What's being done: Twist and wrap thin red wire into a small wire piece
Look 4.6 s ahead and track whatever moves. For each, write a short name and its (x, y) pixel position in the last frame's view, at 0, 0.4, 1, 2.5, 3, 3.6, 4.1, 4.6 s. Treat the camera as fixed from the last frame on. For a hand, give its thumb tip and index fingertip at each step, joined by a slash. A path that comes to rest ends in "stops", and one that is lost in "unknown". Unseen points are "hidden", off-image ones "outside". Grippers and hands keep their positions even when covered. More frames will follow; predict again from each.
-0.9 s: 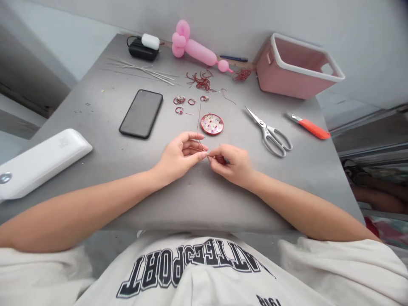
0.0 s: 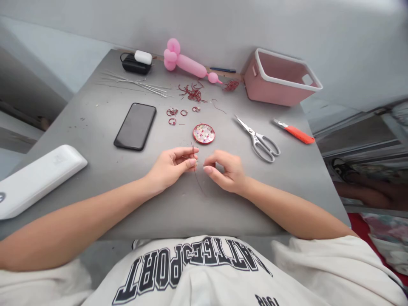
thin red wire piece: (194, 163) (197, 169) (196, 169) (201, 170) (204, 166) (201, 168) (199, 168) (196, 167)
left hand: (201, 161)/(200, 152) (200, 162)/(200, 154) (203, 164)/(203, 155) (205, 175)/(196, 168) (204, 176)/(203, 165) (202, 171)/(199, 162) (204, 169)/(200, 161) (205, 168)/(199, 161)
right hand: (205, 168)/(206, 170) (201, 179)/(200, 177) (203, 179)/(199, 180) (211, 164)/(208, 163) (214, 160)/(217, 164) (202, 183)/(204, 171) (209, 175)/(208, 177) (208, 177)/(211, 182)

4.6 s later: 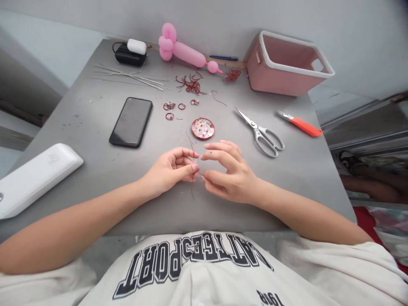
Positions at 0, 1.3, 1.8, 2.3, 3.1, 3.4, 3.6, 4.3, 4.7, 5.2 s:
thin red wire piece: (194, 165) (193, 162) (194, 160) (191, 159) (198, 165) (201, 172) (201, 172) (203, 179) (203, 176) (202, 174)
left hand: (203, 166)/(197, 158) (198, 161)/(196, 151) (199, 161)/(193, 155) (198, 161)/(194, 156) (204, 174)/(196, 163) (205, 178)/(198, 169) (205, 178)/(199, 171) (208, 182)/(201, 173) (204, 181)/(202, 175) (205, 174)/(198, 164)
right hand: (206, 174)/(209, 180) (207, 163)/(203, 165) (205, 164)/(200, 166) (204, 162)/(202, 162) (202, 168)/(204, 161) (203, 170)/(208, 164) (204, 171)/(208, 165) (210, 179)/(205, 185) (203, 178)/(208, 181) (209, 174)/(208, 175)

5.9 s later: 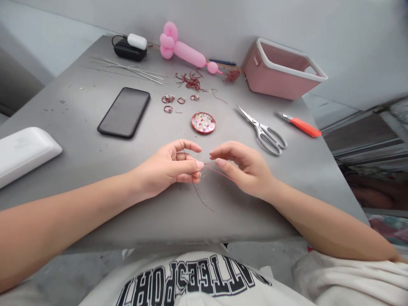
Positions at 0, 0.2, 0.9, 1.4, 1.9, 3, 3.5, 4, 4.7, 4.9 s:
thin red wire piece: (201, 166) (201, 169) (205, 172) (208, 173) (209, 178) (204, 166) (210, 180) (206, 175) (206, 177) (206, 180)
left hand: (207, 166)/(199, 152) (210, 172)/(200, 156) (211, 171)/(201, 160) (211, 177)/(204, 166) (213, 182)/(205, 169) (209, 169)/(197, 157) (207, 184)/(208, 172) (210, 175)/(201, 163) (213, 178)/(204, 166) (215, 180)/(206, 167)
right hand: (217, 164)/(210, 164) (214, 177)/(208, 173) (214, 176)/(210, 169) (214, 175)/(215, 186) (217, 180)/(221, 189) (222, 165)/(213, 175) (212, 173)/(225, 188) (220, 176)/(219, 181) (219, 182)/(219, 185) (219, 182)/(221, 191)

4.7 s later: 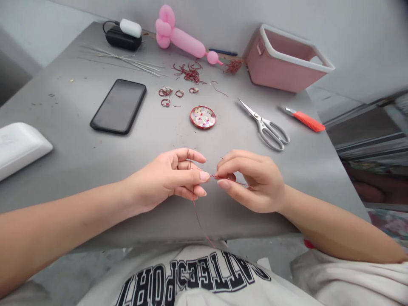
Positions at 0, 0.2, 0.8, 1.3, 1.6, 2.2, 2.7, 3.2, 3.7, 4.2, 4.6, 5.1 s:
thin red wire piece: (205, 175) (206, 178) (203, 169) (203, 167) (201, 165) (193, 154) (199, 157) (208, 144) (205, 161) (206, 167) (208, 157) (208, 159)
left hand: (214, 176)/(203, 164) (215, 178)/(206, 164) (210, 166)/(197, 157) (210, 170)/(197, 159) (208, 164)/(195, 156) (206, 156)/(192, 145) (203, 152)/(203, 147) (196, 155)/(200, 138) (207, 165)/(201, 167) (210, 174)/(204, 177) (209, 161)/(207, 161) (208, 172)/(205, 164)
right hand: (220, 180)/(220, 184) (220, 181)/(222, 190) (219, 170)/(218, 165) (220, 170)/(215, 176) (220, 169)/(214, 171) (224, 149)/(228, 156) (216, 154)/(214, 157) (221, 145)/(224, 155) (210, 170)/(209, 170) (210, 174)/(213, 178) (211, 164)/(210, 167) (212, 162)/(211, 166)

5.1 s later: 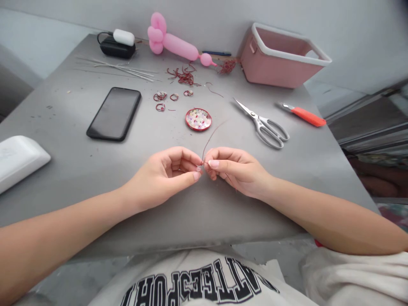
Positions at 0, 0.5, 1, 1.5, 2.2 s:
thin red wire piece: (203, 162) (200, 172) (198, 169) (199, 172) (199, 167)
left hand: (203, 175)/(200, 167) (202, 179)/(198, 181) (204, 179)/(198, 177) (202, 180)/(196, 181) (200, 173)/(192, 176)
right hand: (207, 165)/(207, 169) (207, 176)/(204, 180) (208, 171)/(208, 175) (209, 174)/(208, 178) (207, 166)/(209, 175)

